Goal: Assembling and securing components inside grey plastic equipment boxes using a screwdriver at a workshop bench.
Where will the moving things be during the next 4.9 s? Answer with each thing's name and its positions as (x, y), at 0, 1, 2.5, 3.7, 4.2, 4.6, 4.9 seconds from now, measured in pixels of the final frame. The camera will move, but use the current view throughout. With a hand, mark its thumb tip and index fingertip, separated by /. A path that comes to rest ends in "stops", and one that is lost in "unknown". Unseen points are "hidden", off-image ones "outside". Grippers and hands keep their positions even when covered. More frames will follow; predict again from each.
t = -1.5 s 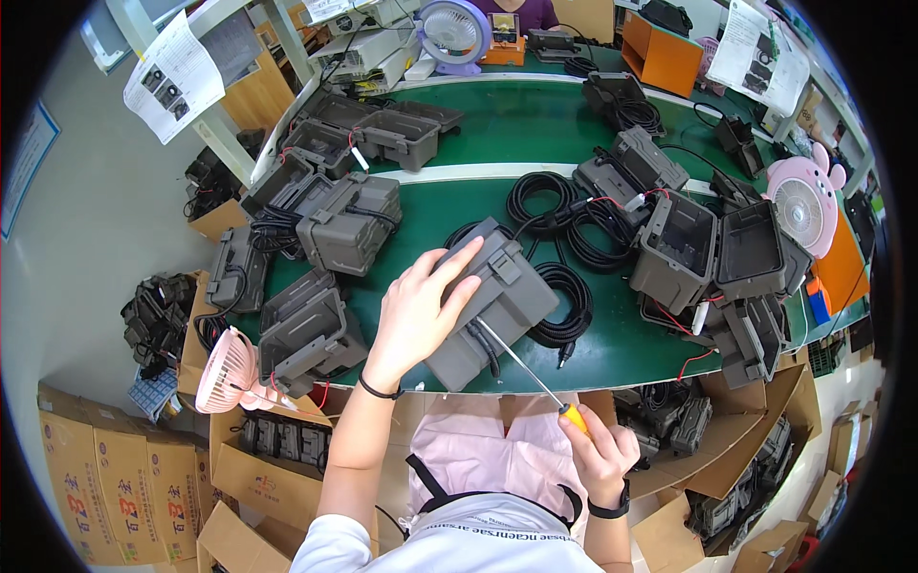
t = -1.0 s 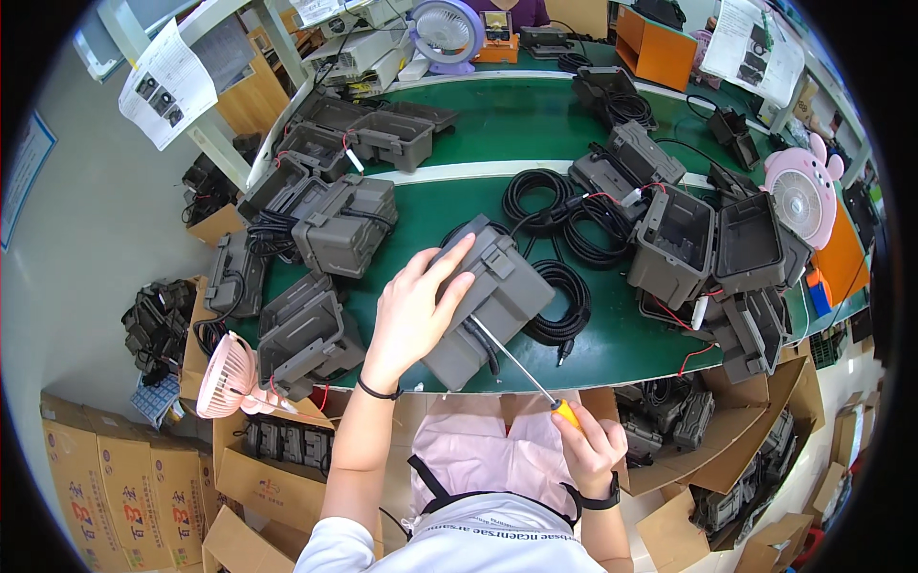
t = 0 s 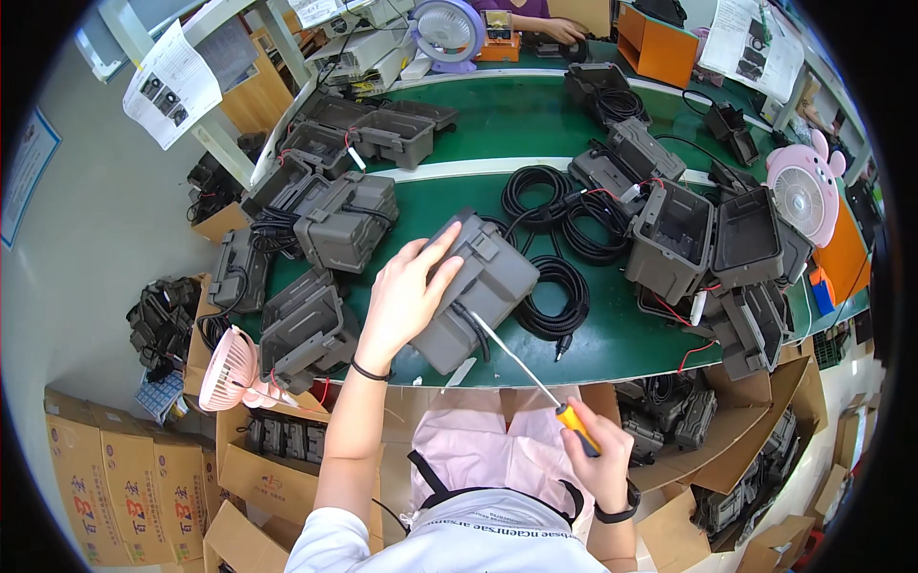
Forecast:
yellow-handled screwdriver: (551, 397) (520, 398) (645, 370) (588, 370) (585, 341) (578, 379) (555, 407)
grey plastic equipment box: (468, 294) (469, 296) (545, 369) (523, 374) stops
coiled black cable: (488, 231) (488, 231) (550, 274) (539, 312) (540, 310) (542, 310) (546, 305)
left hand: (456, 262)/(454, 226) (469, 291)/(459, 236) (534, 336)/(566, 290) (557, 384)/(572, 365) (559, 377)/(577, 352) stops
right hand: (560, 431)/(569, 398) (533, 431)/(537, 402) (579, 386)/(611, 385) (574, 383)/(596, 364) (579, 382)/(597, 360) (589, 379)/(602, 348) (590, 374)/(600, 351)

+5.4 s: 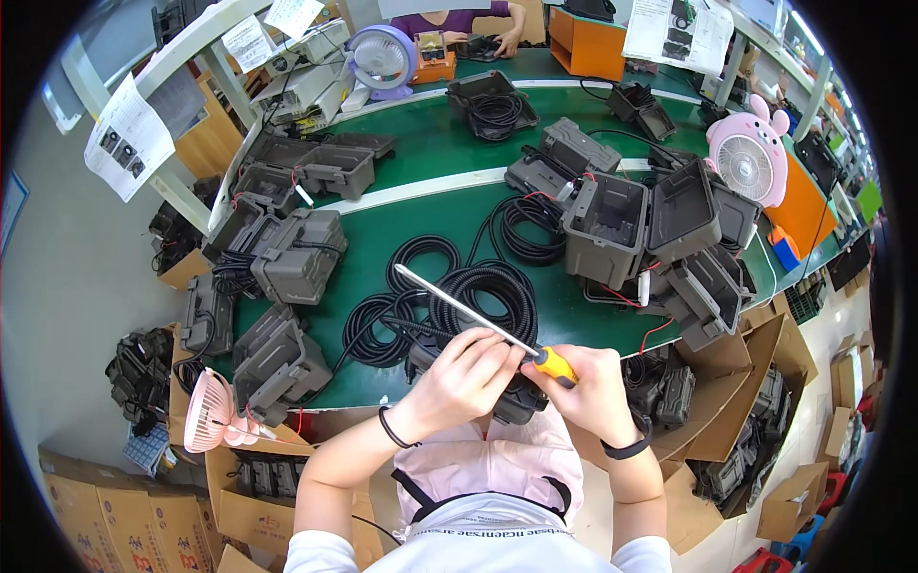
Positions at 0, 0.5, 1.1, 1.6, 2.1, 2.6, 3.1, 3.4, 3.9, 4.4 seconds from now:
yellow-handled screwdriver: (516, 341) (503, 375) (612, 463) (723, 395) (713, 404) (704, 412) (766, 403) (676, 405) (562, 364) (546, 337)
grey plastic equipment box: (479, 375) (482, 375) (554, 447) (689, 377) hidden hidden hidden hidden hidden hidden
grey plastic equipment box: (344, 163) (344, 163) (344, 163) (344, 163) (344, 163) (346, 163) (452, 156) (423, 250) (477, 348) (458, 356)
coiled black cable: (483, 307) (475, 320) (571, 407) (714, 362) hidden hidden hidden hidden hidden hidden
left hand: (500, 373)/(514, 349) (481, 423)/(490, 376) (489, 466)/(491, 475) (464, 395)/(471, 385) (460, 337)/(464, 322) (344, 189)/(338, 181) (457, 161)/(443, 161) (488, 332)/(472, 350) (513, 447)/(510, 421) (346, 439)/(374, 402)
right hand: (528, 371)/(544, 358) (498, 443)/(520, 357) (580, 494)/(604, 446) (706, 390)/(711, 390) (674, 283)/(672, 285) (699, 401)/(704, 399) (749, 395)/(754, 385) (653, 411)/(655, 396) (532, 396)/(545, 378) (521, 374)/(530, 348)

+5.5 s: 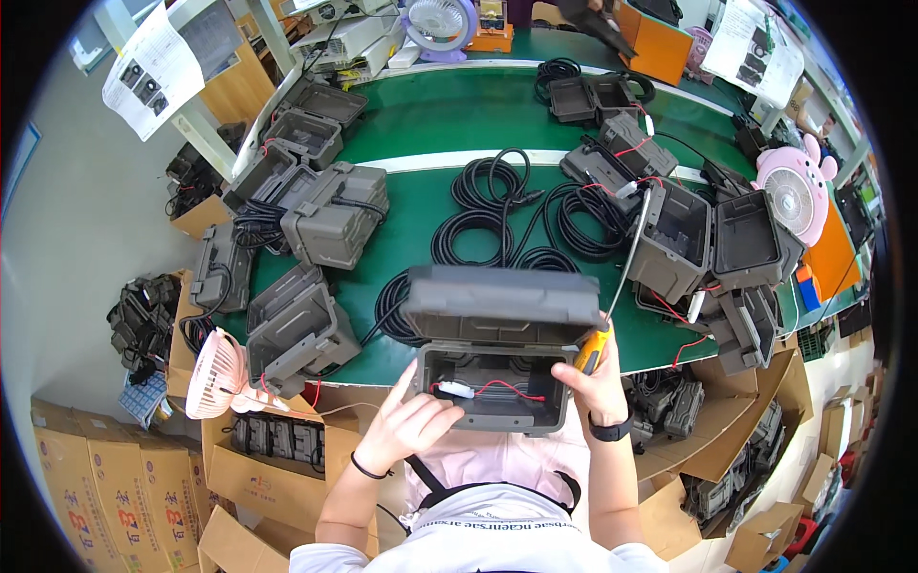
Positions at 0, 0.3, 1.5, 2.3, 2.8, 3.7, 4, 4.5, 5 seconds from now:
yellow-handled screwdriver: (605, 321) (625, 298) (616, 311) (608, 359) (617, 331) (589, 314) (604, 340) (563, 386) (550, 387)
grey plastic equipment box: (499, 351) (516, 328) (512, 345) (525, 341) (526, 341) (515, 337) (495, 311) (492, 298) (486, 296)
left hand: (451, 416)/(454, 408) (470, 393)/(461, 370) (469, 389)/(446, 374) (492, 374)/(432, 311) (487, 375)/(433, 311) (507, 373)/(518, 326) (504, 324)/(517, 271) (480, 269)/(492, 239) (469, 269)/(478, 237)
right hand: (551, 369)/(582, 318) (598, 342)/(604, 299) (582, 343)/(597, 312) (585, 381)/(597, 364) (578, 356)/(600, 338) (547, 356)/(581, 315) (584, 358)/(600, 333) (573, 411)/(580, 395) (565, 414)/(560, 399)

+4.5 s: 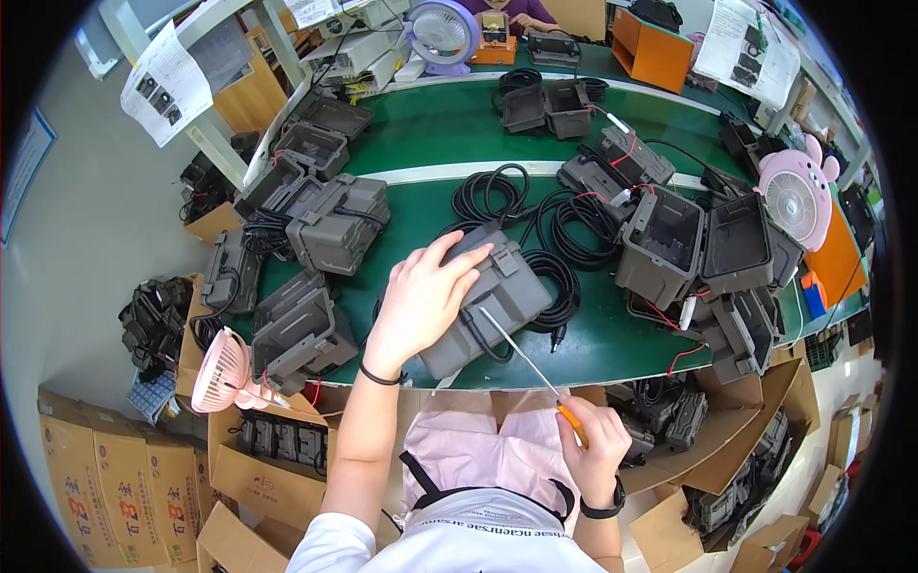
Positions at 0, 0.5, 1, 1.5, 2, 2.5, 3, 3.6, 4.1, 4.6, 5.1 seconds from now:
yellow-handled screwdriver: (552, 391) (538, 391) (537, 392) (521, 400) (522, 403) (512, 411) (616, 377) (549, 358) (578, 342) (626, 376) (624, 386)
grey plastic equipment box: (478, 302) (472, 300) (475, 300) (473, 300) (471, 300) (475, 310) (503, 334) (488, 340) (481, 367) (507, 370) (516, 355)
coiled black cable: (489, 196) (489, 196) (489, 196) (489, 196) (489, 196) (489, 196) (489, 196) (490, 186) (530, 275) (549, 298) (563, 306)
right hand: (563, 417)/(569, 400) (554, 418)/(547, 403) (549, 421)/(549, 399) (538, 428)/(535, 414) (537, 432)/(527, 418) (531, 442)/(526, 411) (556, 416)/(600, 376) (511, 378)/(538, 358) (530, 362)/(560, 335) (550, 391)/(601, 364) (565, 391)/(603, 380)

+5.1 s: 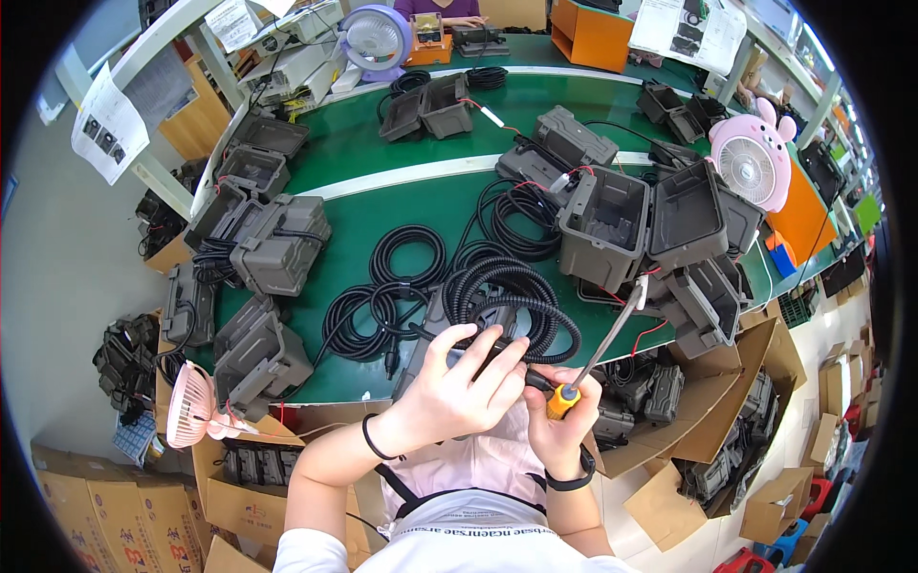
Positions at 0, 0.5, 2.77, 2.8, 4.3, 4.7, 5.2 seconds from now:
yellow-handled screwdriver: (581, 377) (585, 406) (670, 448) (670, 449) (669, 429) (721, 421) (660, 397)
grey plastic equipment box: (462, 358) (455, 392) (618, 448) (619, 440) hidden hidden hidden
grey plastic equipment box: (426, 110) (426, 110) (426, 110) (426, 110) (389, 114) (397, 130) (409, 278)
coiled black cable: (502, 304) (489, 348) (678, 401) (678, 400) hidden hidden hidden
left hand: (504, 378)/(510, 368) (440, 417)/(397, 342) (593, 502)/(618, 456) (594, 494)/(616, 448) (423, 144)/(401, 113) (408, 132)/(391, 134) (407, 376)/(403, 348)
right hand: (519, 388)/(557, 373) (528, 421)/(559, 396) (643, 466)/(640, 445) (650, 461)/(649, 444) (654, 414)/(661, 421) (710, 402)/(716, 403) (634, 388)/(646, 382)

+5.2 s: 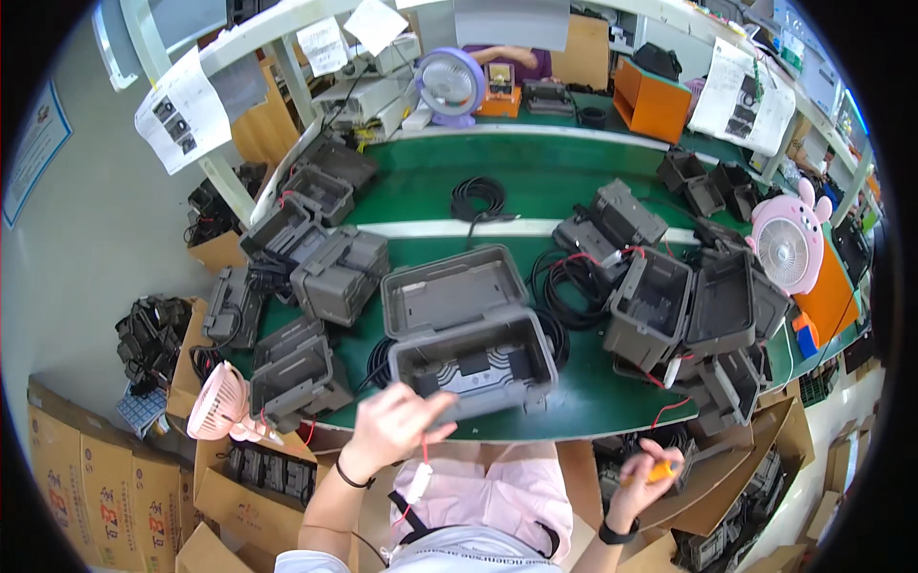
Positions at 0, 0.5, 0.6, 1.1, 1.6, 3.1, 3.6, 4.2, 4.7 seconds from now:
yellow-handled screwdriver: (671, 467) (594, 411) (582, 411) (595, 368) (611, 383) (605, 425) (603, 413) (592, 432) (593, 415)
grey plastic equipment box: (466, 332) (504, 441) (498, 441) (478, 403) (484, 399) (490, 398) (492, 397) stops
left hand: (446, 419)/(450, 394) (456, 519)/(470, 510) (434, 497)/(445, 478) (445, 452)/(441, 423) (454, 467)/(449, 433) (446, 439)/(440, 426) (454, 434)/(431, 379) (448, 428)/(427, 359) (454, 424)/(429, 361)
right hand: (649, 457)/(660, 452) (555, 436)/(580, 418) (549, 438)/(570, 419) (540, 382)/(573, 365) (545, 383)/(581, 376) (559, 424)/(573, 408) (564, 414)/(571, 401) (548, 438)/(548, 420) (547, 419)/(551, 410)

